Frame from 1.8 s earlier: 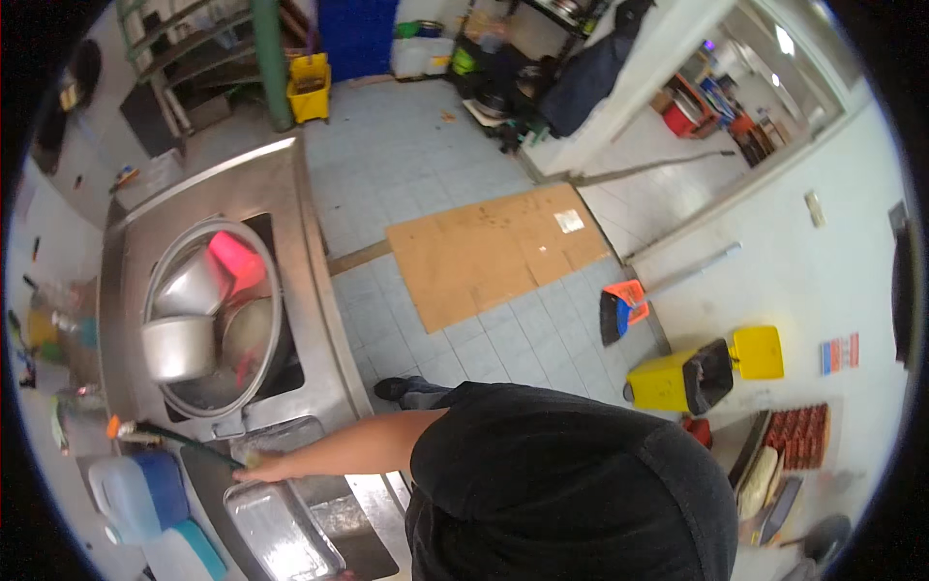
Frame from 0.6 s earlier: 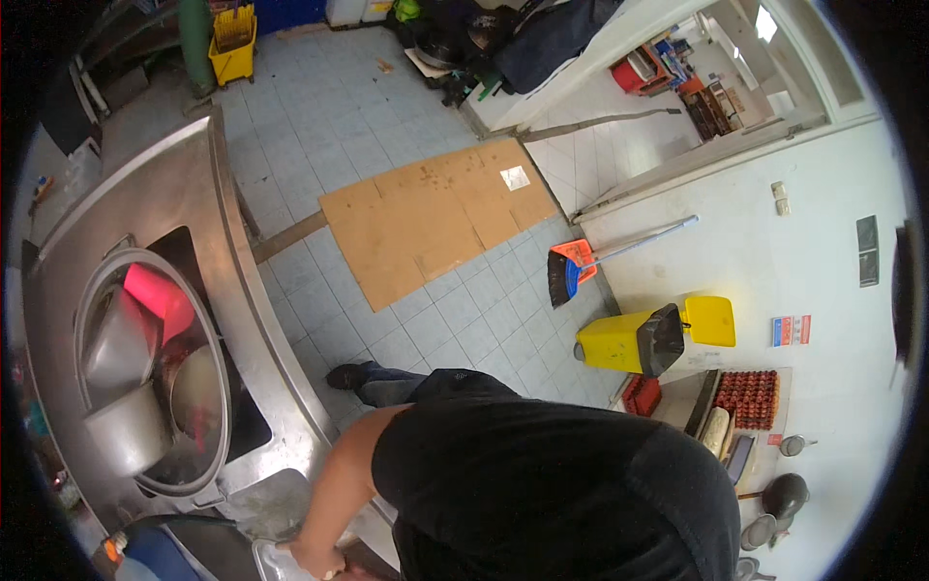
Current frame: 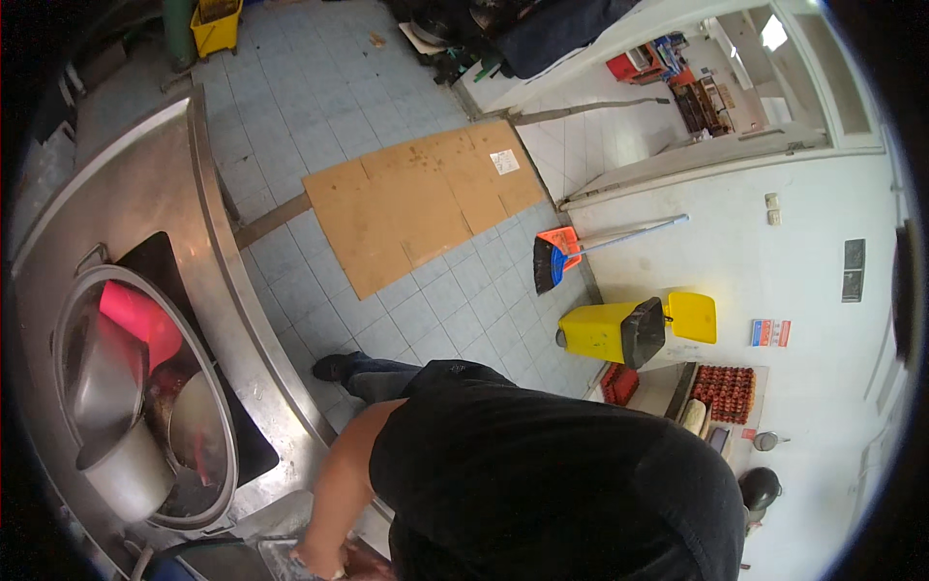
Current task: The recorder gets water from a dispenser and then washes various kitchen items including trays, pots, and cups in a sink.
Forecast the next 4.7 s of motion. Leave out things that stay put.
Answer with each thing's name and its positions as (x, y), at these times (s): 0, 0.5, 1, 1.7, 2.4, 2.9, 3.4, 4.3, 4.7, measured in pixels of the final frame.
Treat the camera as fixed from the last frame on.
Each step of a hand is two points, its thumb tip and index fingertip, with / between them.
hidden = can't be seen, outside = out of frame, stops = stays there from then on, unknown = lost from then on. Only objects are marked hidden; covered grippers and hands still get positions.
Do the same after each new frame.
small rectangular steel tray: (290, 561) (317, 560) (330, 546) outside outside outside outside outside outside
yellow sponge: (326, 556) (315, 541) (329, 536) (331, 554) outside (228, 539) (262, 549) (276, 486) (303, 522)
left hand: (336, 558)/(330, 551) outside/(341, 574) outside/(358, 572) outside/(340, 570) outside outside outside (388, 577)/(386, 580) (320, 449)/(321, 448)
right hand: (337, 555)/(322, 552) (319, 536)/(310, 532) (321, 529)/(326, 531) (329, 550)/(326, 550) outside (241, 560)/(241, 542) (273, 560)/(256, 545) (275, 501)/(264, 485) (293, 534)/(283, 517)

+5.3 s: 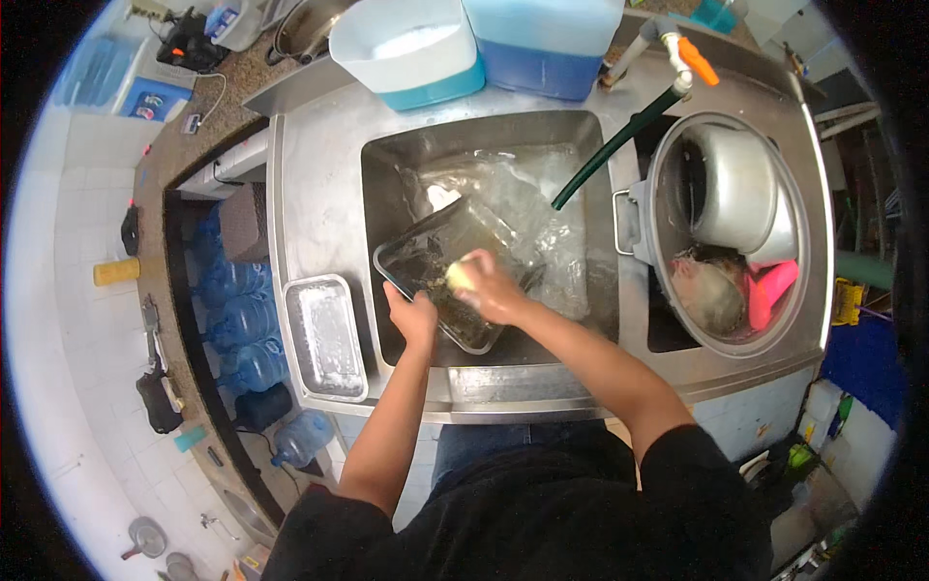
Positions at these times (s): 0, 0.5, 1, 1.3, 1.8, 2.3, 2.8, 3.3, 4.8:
large deep steel tray: (457, 273) (456, 263) (445, 251) (442, 250) (450, 254) (489, 251) (450, 258) (446, 260) (427, 271)
yellow sponge: (460, 276) (479, 230) (429, 249) (434, 240) (454, 242) (535, 199) (498, 234) (422, 282) (485, 255)
left hand: (418, 294)/(397, 279) (431, 288)/(427, 271) (429, 291)/(423, 269) (428, 294)/(423, 272) (434, 295)/(427, 272) (456, 289)/(451, 264) (422, 294)/(417, 276) (426, 292)/(419, 273) (419, 298)/(407, 289)
right hand: (462, 295)/(461, 268) (484, 244)/(493, 232) (436, 294)/(433, 264) (434, 273)/(445, 245) (466, 273)/(461, 243) (533, 213)/(546, 211) (500, 252)/(513, 244) (447, 290)/(438, 276) (744, 55)/(746, 46)

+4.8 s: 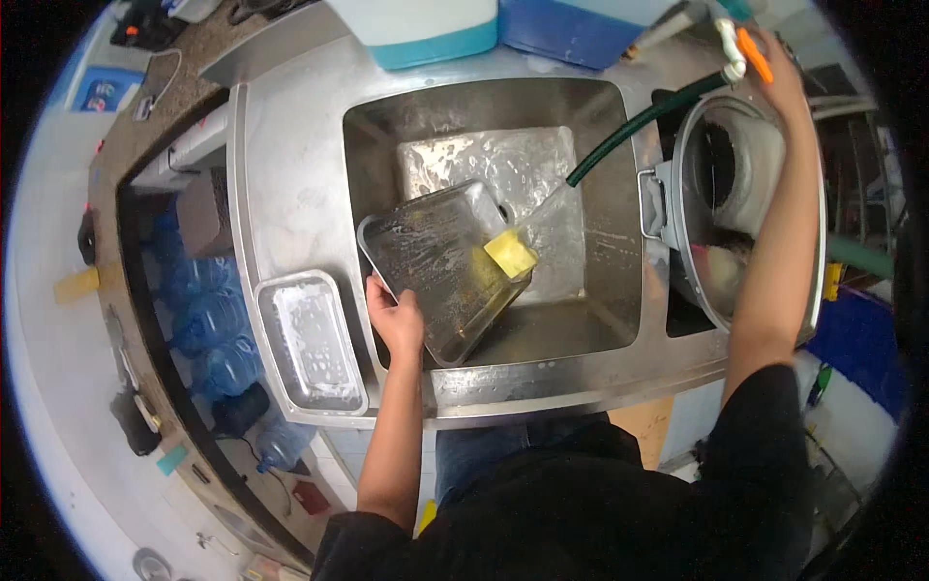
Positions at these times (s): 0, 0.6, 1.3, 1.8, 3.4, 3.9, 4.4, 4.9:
large deep steel tray: (443, 270) (446, 265) (456, 261) stops
small round metal scourer: hidden (421, 260) (470, 207) (481, 236) (464, 297) (485, 251) (423, 273) (432, 250)
left hand: (414, 292)/(400, 283) (423, 294)/(389, 257) (426, 290)/(392, 257) (419, 296)/(386, 262) (415, 298)/(387, 263) (418, 294)/(389, 261) (426, 288)/(395, 258) (423, 279)/(395, 254)
right hand: (770, 51)/(769, 42) (429, 266)/(426, 236) (446, 229)/(456, 200) (478, 244)/(488, 219) (466, 308)/(478, 281) (476, 264)/(491, 243) (427, 279)/(422, 254) (428, 278)/(425, 255)

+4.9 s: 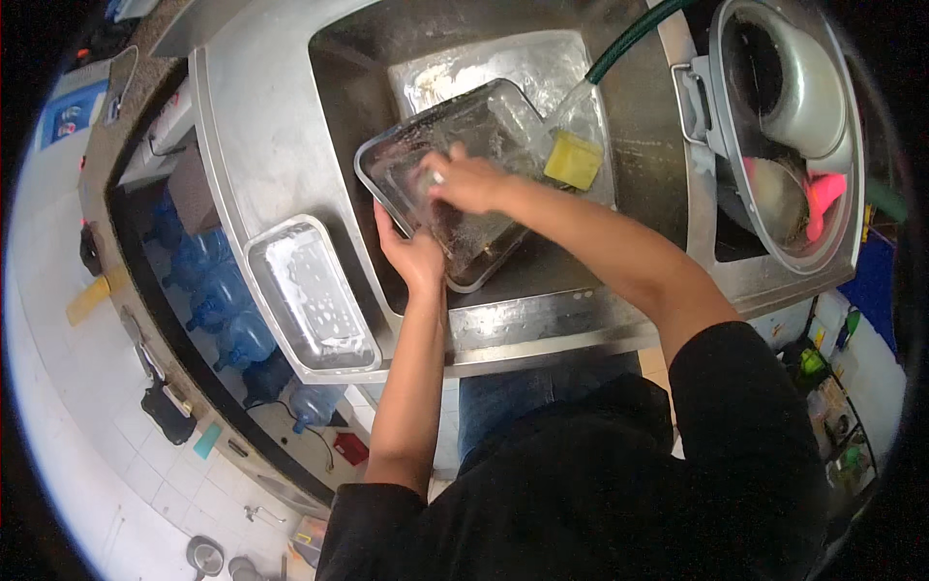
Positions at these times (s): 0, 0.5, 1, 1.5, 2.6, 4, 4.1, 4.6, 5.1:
large deep steel tray: (456, 182) (461, 180) (457, 185) (467, 180) (463, 181) (492, 166) (496, 161) (487, 127) (453, 203)
yellow sponge: (573, 160) (573, 160) (573, 160) (573, 160) (566, 157) outside hidden (427, 178) (378, 169)
small round metal scourer: (433, 179) (461, 239) (455, 247) (519, 176) outside stops
left hand: (425, 211)/(389, 189) (421, 226)/(385, 192) (421, 229)/(382, 192) (428, 229)/(392, 187) (435, 233)/(388, 191) (474, 208)/(438, 155) (476, 206)/(442, 152) (461, 160)/(426, 124) (408, 249)/(372, 201)
right hand: (431, 210)/(426, 185) (473, 260)/(457, 227) (471, 258)/(460, 226) (523, 193)/(522, 161) (564, 186)/(566, 163) outside outside (459, 171)/(450, 143) (404, 170)/(405, 151)

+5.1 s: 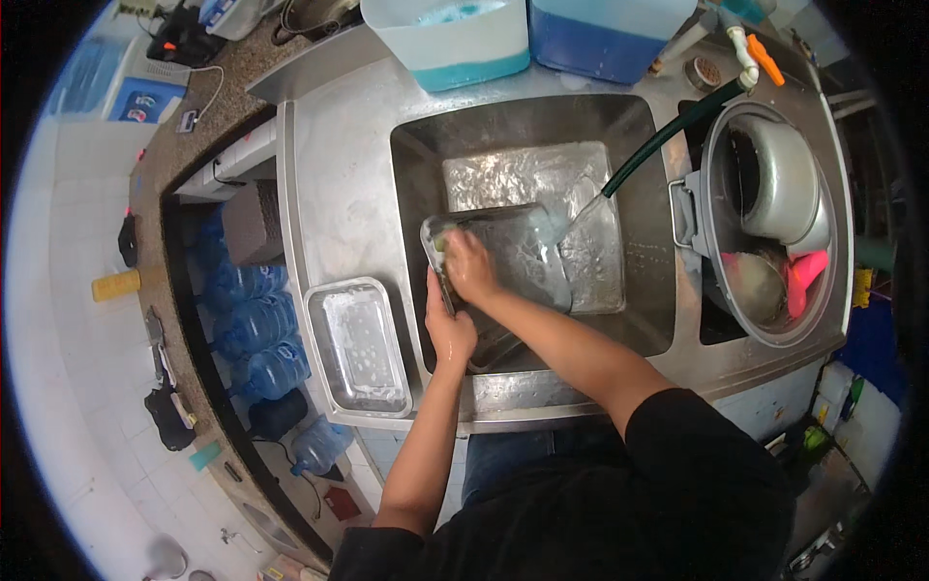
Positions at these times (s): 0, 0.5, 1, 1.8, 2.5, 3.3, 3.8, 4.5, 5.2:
large deep steel tray: (498, 282) (485, 280) (489, 273) (513, 277) (489, 276) (581, 220) (513, 235) (497, 235) (516, 258)
yellow sponge: (443, 243) (530, 293) (512, 304) (537, 322) (472, 263) (562, 230) (644, 203) (584, 216) (516, 262)
left hand: (454, 314)/(432, 268) (459, 312)/(437, 268) (465, 308)/(441, 267) (475, 307)/(461, 264) (456, 314)/(434, 273) (492, 243)/(501, 237) (386, 275)/(418, 301) (429, 305)/(460, 299) (412, 286)/(443, 309)
right hand: (460, 247)/(463, 231) (532, 285)/(537, 278) (520, 302)/(524, 304) (543, 330)/(546, 332) (472, 287)/(475, 258) (656, 219)/(613, 223) (627, 204)/(643, 194) (565, 225)/(575, 198) (453, 298)/(492, 230)

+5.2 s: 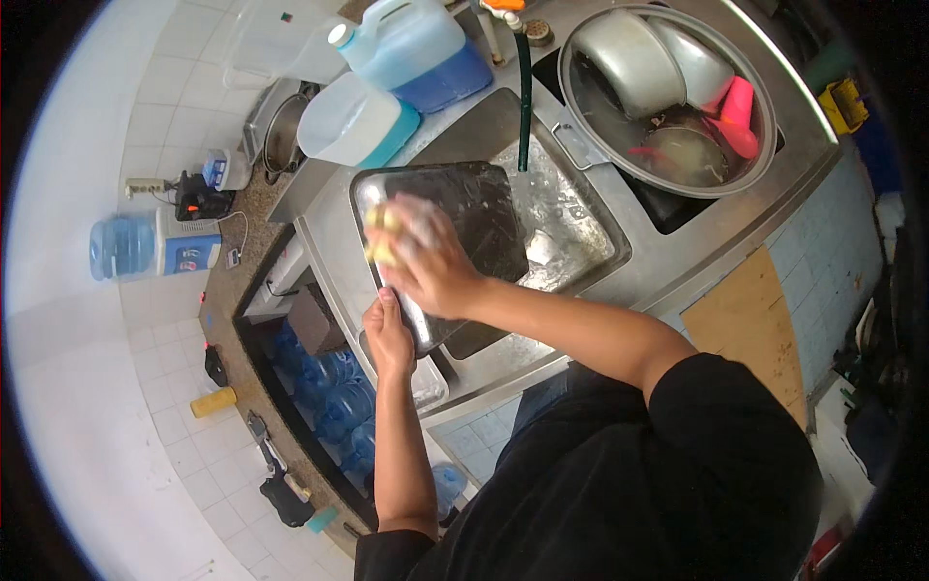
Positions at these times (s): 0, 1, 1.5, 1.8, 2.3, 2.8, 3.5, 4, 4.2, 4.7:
large deep steel tray: (440, 247) (418, 282) (429, 285) (419, 277) (425, 270) (417, 265) (404, 270) (385, 247) (411, 270) (448, 295)
yellow sponge: (382, 237) (463, 191) (414, 207) (502, 171) (435, 284) (397, 305) (446, 246) (435, 288) (394, 225) (495, 196)
left hand: (382, 288)/(411, 297) (389, 336)/(413, 342) (385, 343)/(405, 354) (372, 356)/(397, 346) (392, 321)/(415, 314) (401, 305)/(416, 292) (370, 326)/(397, 317) (390, 308)/(418, 314) (423, 297)/(439, 317) (467, 383)/(448, 390)
right hand: (384, 274)/(374, 231) (464, 194)/(470, 193) (410, 213)/(416, 204) (494, 169)/(486, 169) (422, 278)/(431, 275) (403, 325)/(391, 303) (446, 276)/(434, 247) (427, 312)/(422, 279) (389, 255)/(371, 220) (484, 176)/(463, 199)

